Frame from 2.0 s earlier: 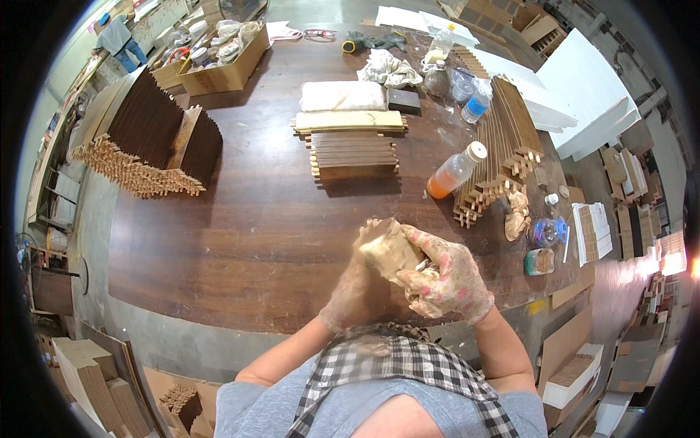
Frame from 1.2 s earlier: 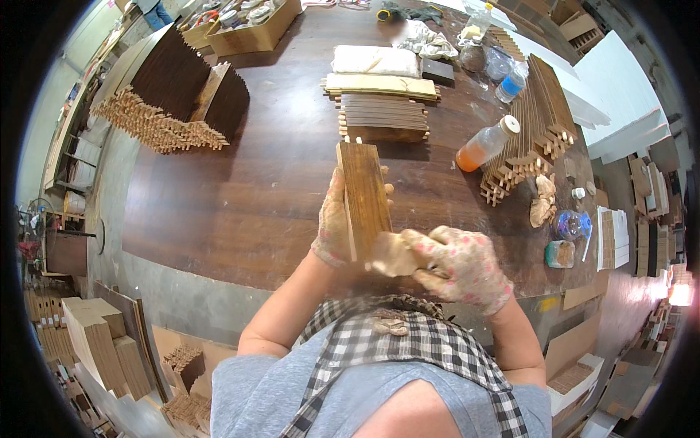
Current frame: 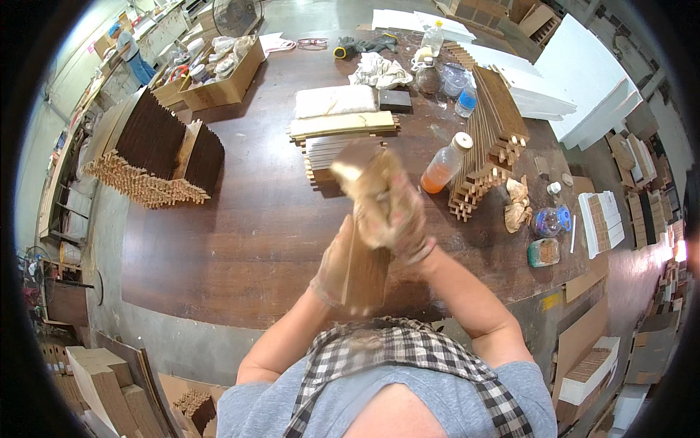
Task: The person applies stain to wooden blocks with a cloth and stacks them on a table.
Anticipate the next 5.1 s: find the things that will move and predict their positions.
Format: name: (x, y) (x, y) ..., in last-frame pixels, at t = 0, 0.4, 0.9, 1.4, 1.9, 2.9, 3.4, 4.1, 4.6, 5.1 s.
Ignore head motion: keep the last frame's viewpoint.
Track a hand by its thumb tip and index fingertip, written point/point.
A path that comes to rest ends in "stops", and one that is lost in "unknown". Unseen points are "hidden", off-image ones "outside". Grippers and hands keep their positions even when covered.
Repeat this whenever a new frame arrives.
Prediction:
stained cloth and sanding pad bunch: (370, 192) (411, 230) (385, 270) (350, 284) (403, 255) (346, 239) (375, 175) (420, 241) (409, 246) (396, 246)
brown wooden block with dowels: (366, 263) (336, 223) (306, 238) (300, 244) (309, 239) (350, 232) (360, 252) (281, 214) (188, 134) (188, 141)
left hand: (343, 222)/(376, 220) (306, 202)/(326, 192) (281, 218)/(322, 203) (281, 220)/(314, 206) (287, 221)/(336, 209) (323, 229)/(367, 218) (333, 224)/(372, 224) (292, 215)/(293, 200) (207, 140)/(187, 126) (201, 149)/(188, 136)
right hand: (358, 199)/(379, 166) (420, 230)/(415, 196) (396, 287)/(386, 247) (373, 296)/(354, 261) (406, 267)/(401, 223) (348, 257)/(354, 219) (370, 183)/(387, 151) (421, 238)/(437, 206) (406, 251)/(424, 223) (395, 253)/(411, 228)

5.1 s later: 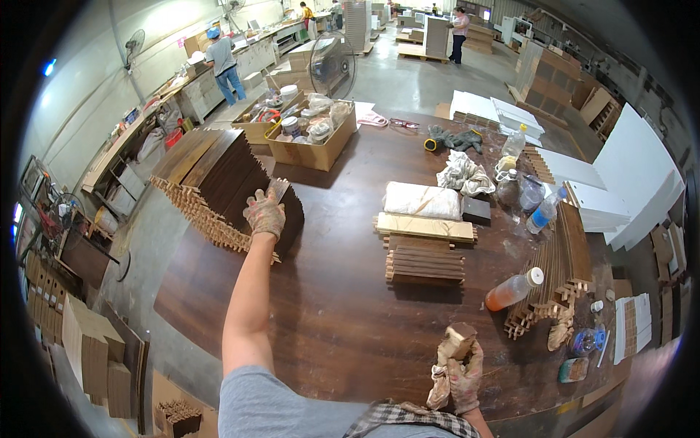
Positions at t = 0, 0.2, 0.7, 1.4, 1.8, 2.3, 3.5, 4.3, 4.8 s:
stained cloth and sanding pad bunch: (451, 355) (453, 355) (454, 339) (448, 362) (441, 349) (466, 350) (447, 349) (465, 355) (472, 356)
brown wooden block with dowels: (424, 279) (424, 279) (424, 279) (424, 279) (424, 279) (424, 279) (424, 279) (424, 279) (422, 300)
left hand: (281, 207)/(271, 190) (280, 208)/(270, 188) (454, 381)/(457, 342) (444, 381)/(446, 361) (432, 376)/(437, 354) (436, 373)/(437, 353) (444, 338)/(431, 308) (418, 311)/(430, 283) (426, 311)/(427, 283)
right hand: (448, 361)/(467, 340) (448, 361)/(467, 340) (451, 347)/(471, 327) (452, 370)/(463, 347) (448, 359)/(460, 335) (466, 355)/(481, 331) (443, 357)/(450, 334) (464, 355)/(471, 340) (471, 358)/(483, 337)

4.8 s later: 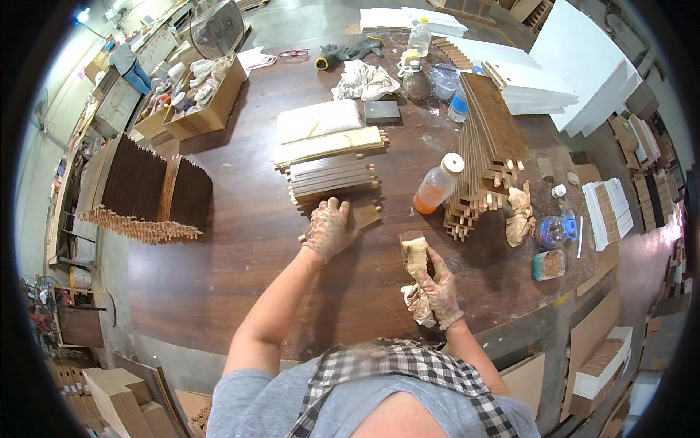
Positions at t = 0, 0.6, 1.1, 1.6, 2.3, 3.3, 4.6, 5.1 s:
stained cloth and sanding pad bunch: (416, 272) (385, 261) (407, 283) (359, 261) (386, 259) (404, 242) (424, 276) (394, 194)
brown wooden block with dowels: (346, 222) (341, 272) (326, 259) (348, 296) (343, 290) (346, 289) (331, 263) (362, 290)
left hand: (355, 232)/(347, 203) (352, 288)/(341, 256) (333, 272)/(310, 243) (326, 277)/(358, 267) (313, 270)/(353, 265) (318, 267)/(358, 268) (303, 249)/(338, 243) (340, 266)/(372, 264)
right hand: (414, 273)/(423, 247) (394, 282)/(399, 244) (410, 300)/(418, 265) (368, 282)/(376, 242) (390, 275)/(398, 237) (399, 260)/(414, 229) (416, 286)/(437, 246) (382, 194)/(409, 155)

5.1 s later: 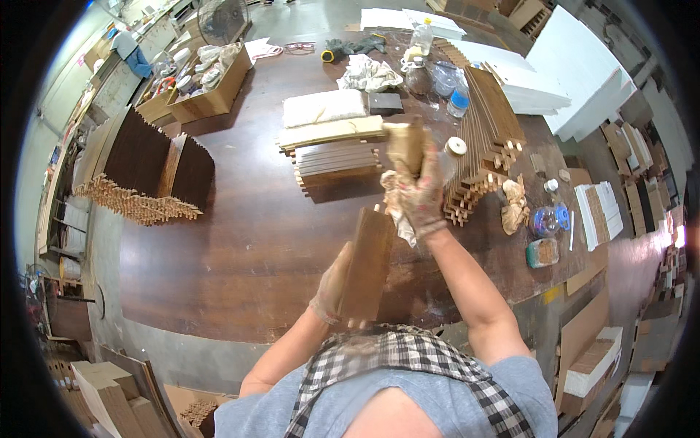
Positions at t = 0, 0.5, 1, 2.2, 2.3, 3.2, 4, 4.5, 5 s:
stained cloth and sanding pad bunch: (402, 170) (349, 277) (421, 247) (403, 229) (398, 235) (389, 248) (425, 267) (437, 251) (411, 253)
brown wooden block with dowels: (366, 266) (331, 221) (321, 238) (311, 245) (309, 254) (171, 156) (167, 162) stops
brown wooden block with dowels: (341, 178) (341, 178) (341, 178) (341, 178) (341, 178) (341, 178) (348, 195) (349, 225) (347, 237)
left hand: (345, 241)/(377, 241) (313, 208)/(349, 202) (305, 223)/(329, 215) (329, 254)/(304, 226) (327, 270)/(305, 236) (180, 165)/(175, 148) (345, 222)/(348, 195) (349, 244)/(340, 208) (345, 265)/(339, 225)
right hand: (391, 170)/(418, 134) (351, 288)/(366, 235) (419, 256)/(439, 219) (398, 231)/(417, 198) (393, 239)/(412, 204) (383, 251)/(396, 222) (420, 263)/(428, 241) (432, 254)/(445, 225) (416, 269)/(420, 237)

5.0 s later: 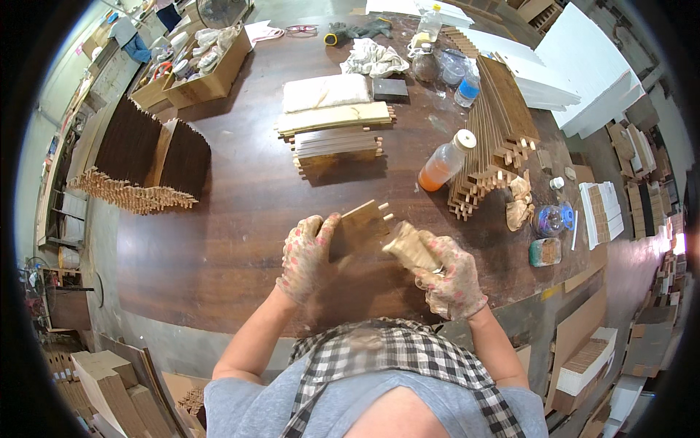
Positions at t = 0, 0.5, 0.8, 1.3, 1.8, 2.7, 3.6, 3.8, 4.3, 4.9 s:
stained cloth and sanding pad bunch: (413, 250) (420, 210) (400, 251) (374, 275) (389, 257) (355, 252) (402, 235) (434, 236) (399, 235) (320, 276)
brown wooden block with dowels: (347, 232) (352, 238) (327, 221) (329, 220) (344, 232) (374, 222) (344, 222) (340, 236) (333, 249) (302, 323)
left hand: (344, 259)/(338, 218) (352, 261)/(343, 220) (309, 206)/(340, 203) (308, 205)/(343, 201) (317, 218)/(351, 216) (342, 236)/(375, 227) (325, 215)/(345, 208) (346, 249)/(341, 219) (346, 250)/(339, 233) (292, 295)/(306, 276)
right hand: (417, 267)/(424, 233) (422, 224)/(436, 189) (402, 271)/(414, 225) (393, 294)/(389, 267) (403, 281)/(408, 243) (362, 265)/(371, 234) (405, 249)/(424, 193) (430, 237)/(453, 201) (398, 242)/(417, 205) (317, 270)/(304, 237)

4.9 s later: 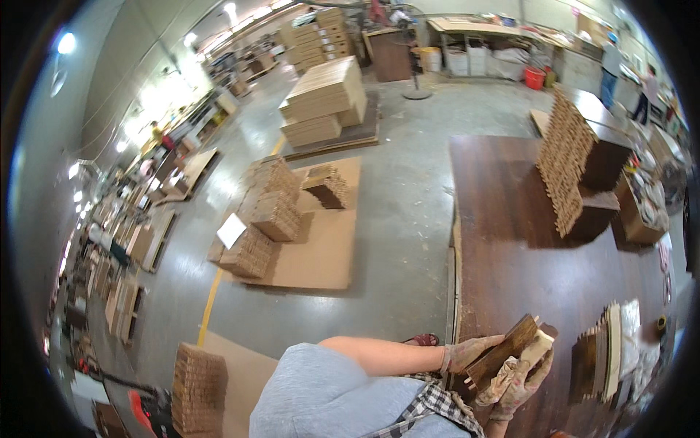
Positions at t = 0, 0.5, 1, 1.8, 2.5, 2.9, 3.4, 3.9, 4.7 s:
stained cloth and sanding pad bunch: (521, 361) (536, 329) (573, 332) (538, 373) (539, 356) outside (542, 421) (550, 392) (540, 434)
brown wooden block with dowels: (501, 353) (494, 369) (506, 382) (521, 358) (545, 374) (539, 363) (536, 369) (527, 390) (543, 376)
left hand: (507, 337)/(521, 349) (505, 350)/(520, 357) (516, 365)/(521, 381) (532, 338)/(541, 364) (545, 354)/(549, 379) (555, 336)/(552, 368) (552, 349)/(547, 375) (553, 376)/(551, 396) (560, 356)/(557, 377)
right hand: (530, 361)/(551, 346) (534, 338)/(562, 323) (564, 345)/(588, 336) (530, 381)/(573, 381) (519, 364)/(558, 361) outside (537, 421)/(558, 431) (532, 394)/(562, 404) (534, 434)/outside

